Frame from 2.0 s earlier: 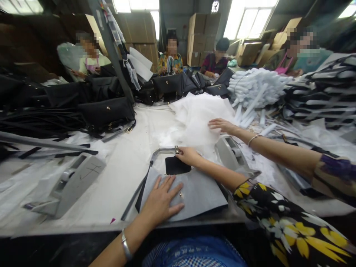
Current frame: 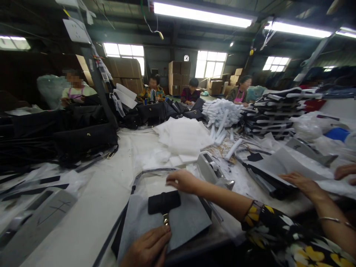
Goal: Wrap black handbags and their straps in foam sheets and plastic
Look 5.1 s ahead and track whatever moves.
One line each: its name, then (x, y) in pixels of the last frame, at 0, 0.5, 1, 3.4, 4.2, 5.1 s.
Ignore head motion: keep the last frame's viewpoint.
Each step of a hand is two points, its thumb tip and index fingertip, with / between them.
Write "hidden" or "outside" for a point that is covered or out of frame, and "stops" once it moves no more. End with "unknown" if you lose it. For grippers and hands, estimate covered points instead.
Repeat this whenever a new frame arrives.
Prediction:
rectangular white foam pad: (188, 158) (180, 158) (158, 188) (168, 216) (168, 220) (168, 220)
left hand: (161, 246)/(174, 235) (160, 246)/(173, 235) (161, 247)/(173, 234) (155, 238)/(177, 218) (164, 238)/(175, 215) (171, 236)/(184, 218)
right hand: (168, 186)/(169, 185) (184, 156)/(186, 154) (176, 193)/(170, 188) (232, 163)/(227, 155) (212, 239)/(197, 234) (217, 242)/(212, 231)

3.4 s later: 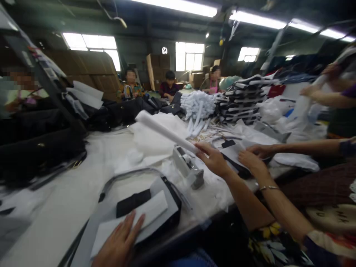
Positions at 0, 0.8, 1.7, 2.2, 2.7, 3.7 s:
black handbag with tissue cover: (131, 219) (131, 219) (131, 219) (132, 222) (133, 226) (112, 205)
rectangular white foam pad: (131, 222) (130, 226) (130, 226) (122, 229) (114, 233) hidden
long white foam roll: (168, 133) hidden hidden hidden (164, 223) (113, 208)
left hand: (120, 247)/(143, 220) (131, 244)/(142, 217) (138, 240)/(152, 218) unknown
right hand: (197, 154)/(193, 147) (176, 233)/(161, 232) (183, 234)/(179, 224) (177, 242)/(173, 231) (158, 244)/(162, 219) (166, 179)/(163, 178)

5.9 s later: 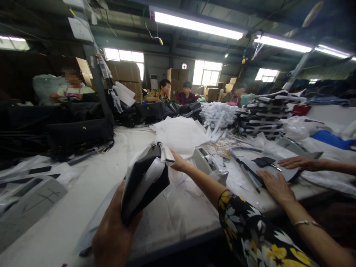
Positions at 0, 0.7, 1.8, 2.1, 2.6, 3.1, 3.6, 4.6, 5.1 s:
black handbag with tissue cover: (145, 182) (151, 204) (145, 218) stops
rectangular white foam pad: hidden (148, 199) (147, 216) stops
long white foam roll: (146, 184) (180, 198) hidden hidden hidden hidden hidden hidden hidden
translucent wrapping strip: (177, 184) (180, 240) (171, 182) (166, 164) (185, 233) (184, 239) (185, 239) (184, 236) (180, 227)
left hand: (135, 204)/(118, 184) (158, 212)/(164, 193) (154, 235)/(168, 215) (152, 234)/(168, 214) (153, 234)/(167, 212) (158, 246)/(171, 213) (168, 229)/(171, 211) (174, 228)/(177, 212) (172, 227)/(178, 214)
right hand: (165, 160)/(161, 151) outside/(167, 231) (158, 172)/(161, 171) (160, 169)/(161, 166) (185, 224)/(170, 218) (187, 228)/(172, 224) (192, 249)/(175, 220) (184, 226)/(176, 221) (162, 194)/(159, 185)

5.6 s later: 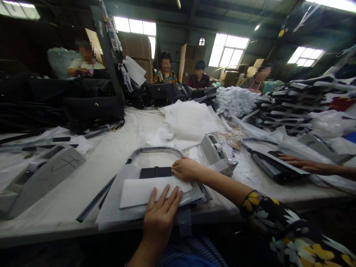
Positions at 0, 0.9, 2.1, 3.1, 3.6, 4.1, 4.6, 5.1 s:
translucent wrapping strip: (184, 202) (185, 216) (181, 193) (180, 187) (181, 188) (183, 189) (180, 188) (181, 187)
left hand: (176, 203)/(183, 193) (176, 202)/(183, 192) (173, 203)/(179, 198) (173, 210)/(184, 195) stops
right hand: (172, 171)/(175, 174) (189, 240)/(181, 239) (178, 184)/(179, 187) (172, 184)/(175, 172) (226, 147)/(226, 153) unknown

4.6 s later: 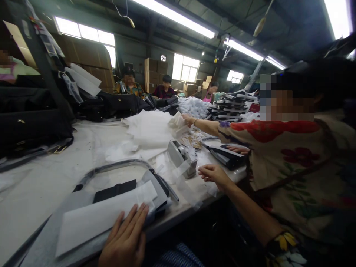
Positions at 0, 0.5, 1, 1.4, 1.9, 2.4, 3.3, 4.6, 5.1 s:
black handbag with tissue cover: (108, 219) (108, 219) (108, 219) (108, 219) (108, 219) (108, 219) (108, 219) (104, 204) (101, 196)
rectangular white foam pad: (108, 217) (108, 217) (108, 217) (108, 217) (108, 217) (108, 217) (108, 217) (104, 190) (101, 184)
translucent wrapping strip: (145, 200) (145, 199) (143, 199) (146, 202) (147, 203) (147, 200) (147, 197) (123, 184) (118, 169)
left hand: (139, 228)/(149, 207) (139, 229)/(148, 207) (138, 229)/(148, 207) (138, 229)/(147, 208) (140, 229)/(148, 207) (139, 229)/(149, 208) (135, 233)/(149, 207) (81, 249)/(78, 224) (78, 235)/(71, 217)
right hand: (198, 168)/(199, 172) (203, 171)/(201, 172) (154, 202)/(157, 202) (144, 194)/(146, 195) (141, 197)/(142, 190) (140, 187)/(140, 180) (137, 180)/(134, 179) outside (169, 182)/(169, 180)

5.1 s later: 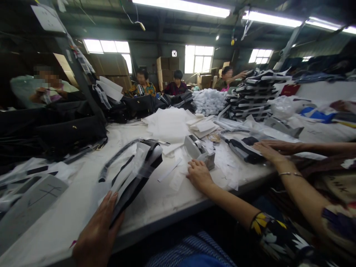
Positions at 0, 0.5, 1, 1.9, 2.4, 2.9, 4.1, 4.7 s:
black handbag with tissue cover: (132, 182) (130, 177) (128, 173) (139, 184) (152, 195) (153, 194) (155, 192) (156, 192)
rectangular white foam pad: (131, 172) (127, 170) (124, 166) (139, 177) (155, 193) (156, 193) (160, 188) (161, 188)
translucent wrapping strip: (143, 160) (140, 159) (137, 156) (159, 163) (178, 182) (177, 183) (177, 178) (177, 180)
translucent wrapping strip: (179, 177) (181, 180) (179, 204) (141, 211) (145, 171) (138, 169) (146, 219) (148, 219)
left hand: (120, 209)/(114, 194) (118, 207)/(111, 192) (117, 205)/(106, 191) (132, 209)/(136, 195) (148, 221)/(161, 206) (151, 221)/(161, 206) (150, 222)/(151, 210) (153, 221)/(152, 208)
right hand: (188, 174)/(187, 172) (181, 188)/(182, 189) (167, 197)/(172, 175) (158, 205)/(149, 200) (138, 167)/(145, 168) (129, 164)/(134, 164) (159, 225)/(142, 235) (160, 240)/(140, 216)

